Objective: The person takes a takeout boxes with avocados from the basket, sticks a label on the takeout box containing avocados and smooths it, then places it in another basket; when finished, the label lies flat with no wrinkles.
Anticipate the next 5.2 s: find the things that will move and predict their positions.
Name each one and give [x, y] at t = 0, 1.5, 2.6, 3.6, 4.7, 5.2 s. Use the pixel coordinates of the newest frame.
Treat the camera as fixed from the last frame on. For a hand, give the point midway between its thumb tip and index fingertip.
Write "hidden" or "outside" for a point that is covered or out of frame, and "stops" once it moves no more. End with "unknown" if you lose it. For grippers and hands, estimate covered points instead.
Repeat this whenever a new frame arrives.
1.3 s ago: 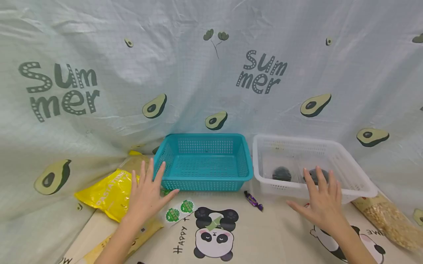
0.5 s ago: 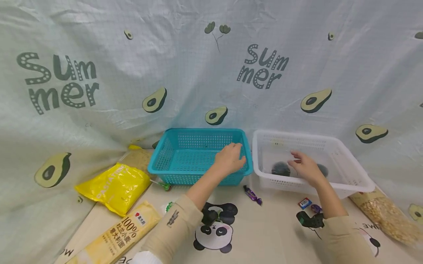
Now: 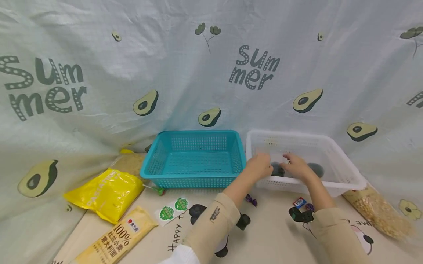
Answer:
clear takeout box with avocado: [278, 166] [253, 165] [215, 213] [212, 216] stops
round green label: [181, 205] [181, 205] [181, 205] [177, 206] [194, 211] [196, 213]
round green label: [167, 213] [167, 213] [167, 213] [166, 214] [177, 226] [181, 224]
white label backing sheet: [174, 209] [174, 209] [174, 209] [168, 211] [180, 218] [185, 218]
left hand: [265, 165] [239, 168] [200, 229] [170, 206] [184, 210] [188, 210]
right hand: [278, 159] [268, 158] [235, 213] [238, 208] [198, 208] [201, 211]

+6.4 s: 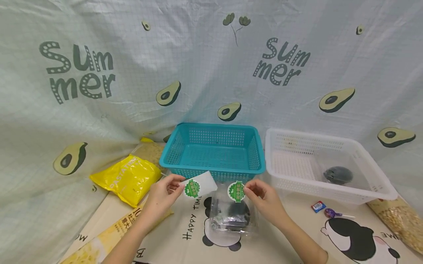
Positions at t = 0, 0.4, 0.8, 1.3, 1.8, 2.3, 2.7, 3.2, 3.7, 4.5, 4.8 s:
clear takeout box with avocado: [233, 209] [233, 209] [233, 209] [233, 209] [233, 209] [233, 209] [233, 209] [233, 209] [233, 209] [236, 206] [226, 179]
round green label: [237, 191] [238, 193] [237, 193] [235, 195] [234, 197] [235, 198] [234, 198] [234, 198] [234, 198] [235, 198] [226, 171]
round green label: [192, 188] [183, 197] [184, 201] stops
white label backing sheet: [200, 186] [188, 196] stops
left hand: [182, 184] [172, 193] [176, 199] [226, 188] [229, 191] [230, 193] [228, 193] [231, 208] [224, 208] [217, 213] [207, 188]
right hand: [241, 191] [242, 192] [242, 193] [239, 194] [238, 196] [238, 196] [237, 195] [233, 207] [239, 203] [248, 210] [241, 184]

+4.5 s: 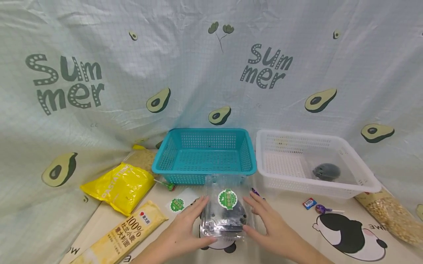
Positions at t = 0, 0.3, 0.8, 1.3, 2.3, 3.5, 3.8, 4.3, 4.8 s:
clear takeout box with avocado: [227, 206] [216, 179] [198, 150] [194, 157] stops
clear takeout box with avocado: [325, 168] [325, 168] [325, 168] [325, 168] [325, 168] [318, 167] [298, 166] [290, 164] [289, 153]
round green label: [227, 199] [217, 173] [197, 141] [193, 151] [193, 156] stops
left hand: [210, 215] [198, 190] [182, 152] [179, 155] [192, 155] [276, 164] [281, 168] [280, 171] [282, 156]
right hand: [240, 210] [232, 184] [208, 146] [200, 153] [237, 156] [328, 163] [305, 161] [293, 159] [298, 148]

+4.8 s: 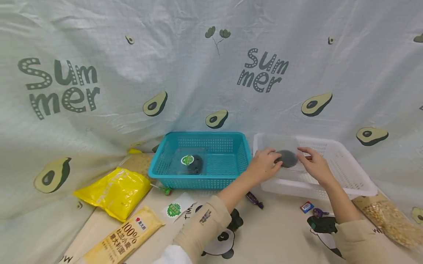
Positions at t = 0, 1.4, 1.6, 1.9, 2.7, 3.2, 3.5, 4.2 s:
clear takeout box with avocado: [286, 156] [222, 215] stops
round green label: [174, 210] [174, 210] [174, 210] [174, 210] [175, 211] [186, 203] [214, 209] [218, 209]
white label backing sheet: [179, 206] [179, 206] [179, 206] [179, 206] [180, 206] [190, 198] [216, 202] [218, 204]
left hand: [279, 159] [205, 229] [205, 228] [200, 221] [170, 205] [181, 204] [205, 208] [204, 204]
right hand: [295, 151] [237, 211] [236, 210] [239, 207] [245, 203] [235, 207] [220, 204] [222, 207]

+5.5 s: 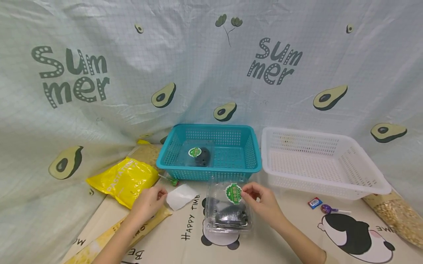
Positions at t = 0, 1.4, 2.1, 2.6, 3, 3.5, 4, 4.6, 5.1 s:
clear takeout box with avocado: [229, 208] [229, 208] [229, 208] [229, 208] [229, 208] [229, 209] [229, 208] [232, 183] [233, 146]
round green label: [234, 193] [230, 196] [229, 198] [230, 199] [230, 199] [230, 199] [229, 200] [232, 176] [233, 141]
left hand: [164, 195] [222, 195] [221, 194] [228, 206] [224, 208] [217, 208] [217, 216] [215, 199] [219, 156]
right hand: [239, 194] [234, 196] [233, 197] [231, 201] [231, 203] [241, 199] [240, 212] [245, 192] [243, 150]

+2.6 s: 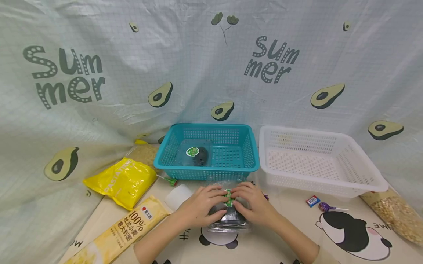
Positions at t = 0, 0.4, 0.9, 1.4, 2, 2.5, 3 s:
clear takeout box with avocado: [228, 208] [228, 208] [227, 208] [226, 208] [229, 183] [230, 146] [228, 151]
round green label: [228, 198] [228, 198] [228, 199] [227, 199] [229, 176] [230, 140] [228, 146]
left hand: [226, 205] [222, 207] [215, 208] [215, 216] [212, 199] [217, 155] [216, 157]
right hand: [229, 200] [229, 203] [239, 198] [238, 211] [243, 191] [241, 150] [236, 149]

